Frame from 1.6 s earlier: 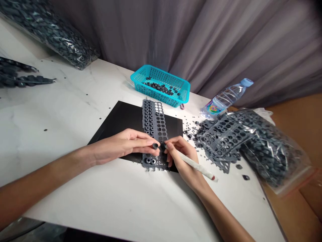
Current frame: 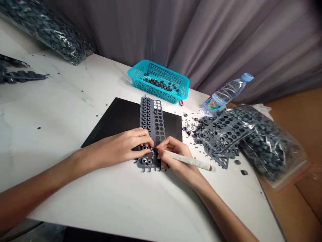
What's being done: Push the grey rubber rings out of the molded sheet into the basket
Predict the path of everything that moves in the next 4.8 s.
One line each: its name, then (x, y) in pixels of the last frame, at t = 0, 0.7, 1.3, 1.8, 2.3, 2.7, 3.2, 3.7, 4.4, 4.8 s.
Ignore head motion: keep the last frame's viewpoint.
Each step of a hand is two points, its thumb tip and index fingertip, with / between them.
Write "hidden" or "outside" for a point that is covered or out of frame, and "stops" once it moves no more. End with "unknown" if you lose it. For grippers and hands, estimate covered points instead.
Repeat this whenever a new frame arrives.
white pen-shaped craft knife: (187, 160) (186, 161) (187, 162) (188, 162) (187, 162) (187, 162) (188, 163) (192, 162) (207, 154) (203, 166)
grey rubber ring: (151, 149) (152, 149) (152, 148) (153, 149) (153, 149) (153, 149) (145, 121) (151, 138) hidden hidden
left hand: (151, 150)/(153, 151) (151, 150)/(152, 151) (151, 150)/(153, 152) (151, 150)/(152, 151) (151, 150)/(152, 152) (151, 151)/(152, 150) (148, 124)/(147, 124) (153, 135)/(156, 136) (153, 147)/(149, 146) (145, 152)/(147, 152)
right hand: (158, 152)/(160, 152) (159, 154)/(160, 154) (159, 153)/(160, 153) (159, 153)/(160, 154) (159, 154)/(160, 153) (160, 154)/(160, 155) (160, 153)/(161, 154) (161, 144)/(162, 148) (192, 132)/(187, 135) (176, 140)/(176, 140)

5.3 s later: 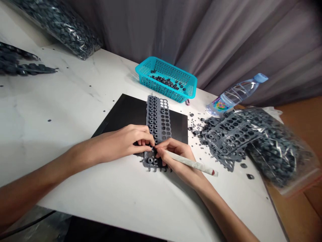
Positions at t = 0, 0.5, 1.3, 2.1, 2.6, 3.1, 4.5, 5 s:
white pen-shaped craft knife: (190, 163) (188, 161) (187, 163) (200, 163) (187, 162) (186, 166) (187, 161) (188, 161)
right hand: (158, 149)/(158, 152) (158, 151)/(159, 152) (159, 151)/(159, 153) (167, 145)/(166, 149) (158, 149)/(159, 152) (157, 152)/(159, 156) (157, 149)/(158, 153) (158, 149)/(159, 154)

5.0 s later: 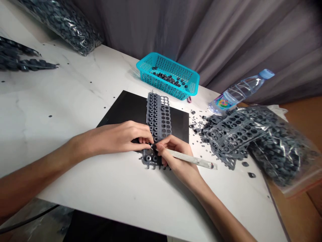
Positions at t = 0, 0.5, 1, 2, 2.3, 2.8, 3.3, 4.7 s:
white pen-shaped craft knife: (189, 159) (189, 161) (189, 162) (199, 159) (198, 160) (196, 160) (192, 161) (190, 157)
grey rubber ring: (153, 146) (154, 146) (153, 146) (156, 133) (157, 135) (159, 135) hidden hidden
left hand: (149, 145)/(152, 148) (149, 144)/(152, 148) (149, 144)/(151, 147) (156, 130)/(160, 129) (158, 131)/(162, 135) (159, 131)/(163, 133) (182, 85)/(181, 86) (152, 145)/(158, 145)
right hand: (158, 146)/(160, 151) (157, 147)/(160, 152) (158, 147)/(159, 153) (167, 140)/(168, 145) (167, 141)/(167, 147) (166, 142)/(167, 148) (167, 142)/(167, 150) (164, 147)/(164, 148)

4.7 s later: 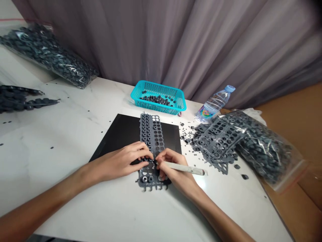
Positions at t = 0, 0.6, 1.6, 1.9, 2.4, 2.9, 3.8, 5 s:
white pen-shaped craft knife: (182, 168) (183, 172) (190, 172) (189, 172) (188, 173) (187, 173) (179, 174) (184, 177)
grey rubber ring: (152, 161) (153, 160) (147, 151) (149, 153) (150, 152) (153, 151) hidden hidden
grey rubber ring: hidden hidden hidden hidden hidden hidden (147, 164) (138, 141)
left hand: (147, 162)/(153, 161) (150, 161)/(153, 159) (147, 147)/(151, 148) (147, 150)/(153, 150) (147, 149)/(152, 150) (149, 150)/(155, 149) (145, 166)/(148, 164) (139, 139)/(139, 140)
right hand: (158, 162)/(158, 162) (159, 163)/(158, 164) (161, 153)/(163, 160) (161, 155)/(162, 161) (159, 161)/(162, 164) (158, 162)/(161, 165) (154, 166)/(154, 168) (155, 162)/(156, 166)

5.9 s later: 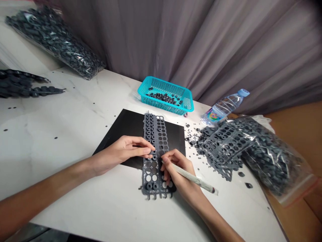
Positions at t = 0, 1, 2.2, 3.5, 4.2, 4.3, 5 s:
grey rubber ring: hidden hidden hidden (157, 159) (157, 144) (159, 148) (160, 151)
left hand: (151, 150)/(154, 150) (153, 147)/(158, 149) (171, 115)/(173, 115) (155, 160)/(157, 164) (157, 143)/(160, 142) (157, 146)/(162, 145) (160, 149)/(163, 154)
right hand: (163, 156)/(164, 162) (163, 155)/(163, 161) (166, 157)/(163, 158) (162, 163)/(162, 168) (170, 153)/(170, 157) (169, 152)/(169, 157) (168, 154)/(168, 159)

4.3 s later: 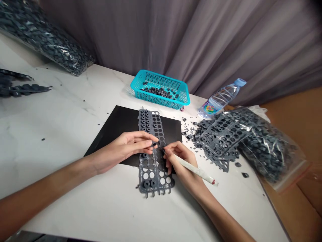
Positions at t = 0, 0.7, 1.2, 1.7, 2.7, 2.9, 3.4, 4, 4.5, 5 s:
white pen-shaped craft knife: (192, 168) (192, 170) (193, 179) (208, 159) (181, 172) (181, 172) (180, 177) (193, 168) stops
grey rubber ring: (154, 144) (156, 147) (158, 150) hidden hidden hidden hidden hidden hidden hidden
grey rubber ring: hidden hidden hidden hidden (147, 156) (147, 156) (134, 119) (151, 144) (152, 150) (153, 151)
left hand: (152, 142)/(157, 140) (155, 144)/(159, 150) (156, 146)/(159, 151) (153, 151)/(150, 147) (145, 157)/(148, 157) (146, 157)/(148, 157) (132, 121)/(132, 122) (149, 140)/(154, 140) (152, 145)/(158, 148) (152, 149)/(159, 147)
right hand: (165, 147)/(166, 152) (164, 149)/(164, 154) (167, 153)/(163, 150) (193, 136)/(190, 138) (153, 158)/(153, 164) (153, 157)/(153, 162) (154, 160)/(154, 166) (168, 147)/(168, 150) stops

